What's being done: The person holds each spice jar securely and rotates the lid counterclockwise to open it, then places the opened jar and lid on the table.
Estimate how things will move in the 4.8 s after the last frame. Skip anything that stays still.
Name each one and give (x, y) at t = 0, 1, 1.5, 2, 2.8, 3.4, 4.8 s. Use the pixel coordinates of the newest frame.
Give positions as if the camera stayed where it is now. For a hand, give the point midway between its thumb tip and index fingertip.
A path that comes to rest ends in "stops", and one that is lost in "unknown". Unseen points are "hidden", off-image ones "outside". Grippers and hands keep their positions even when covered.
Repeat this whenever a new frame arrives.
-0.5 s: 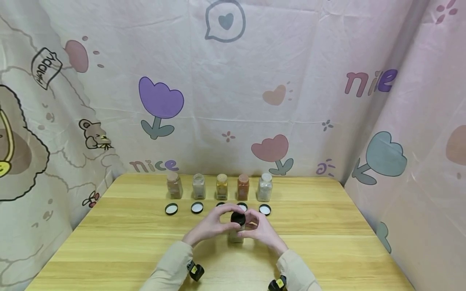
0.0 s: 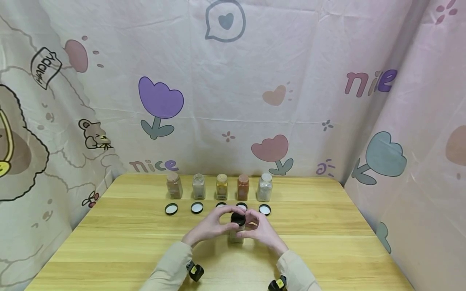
glass spice jar with beige powder: (237, 234) (237, 234) (237, 234) (237, 233) (240, 229) (245, 227) (268, 222)
black jar lid with white liner: (238, 218) (238, 218) (238, 218) (237, 216) (235, 209) (233, 210) (252, 234)
left hand: (238, 223) (239, 222) (239, 221) (239, 219) (235, 212) (233, 212) (252, 239)
right hand: (234, 230) (234, 230) (234, 230) (234, 230) (235, 229) (241, 229) (266, 223)

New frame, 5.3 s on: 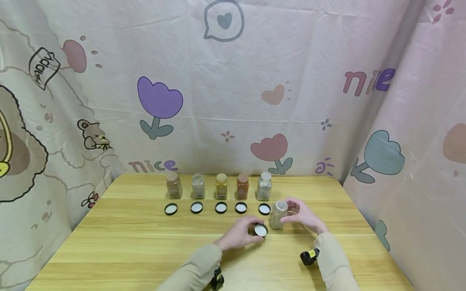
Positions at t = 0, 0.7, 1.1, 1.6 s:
glass spice jar with beige powder: (278, 215) (286, 201) (287, 196) (287, 191)
black jar lid with white liner: (261, 230) (275, 225) (279, 221) (282, 218)
left hand: (260, 234) (274, 229) (278, 224) (281, 219)
right hand: (277, 215) (285, 201) (286, 195) (286, 188)

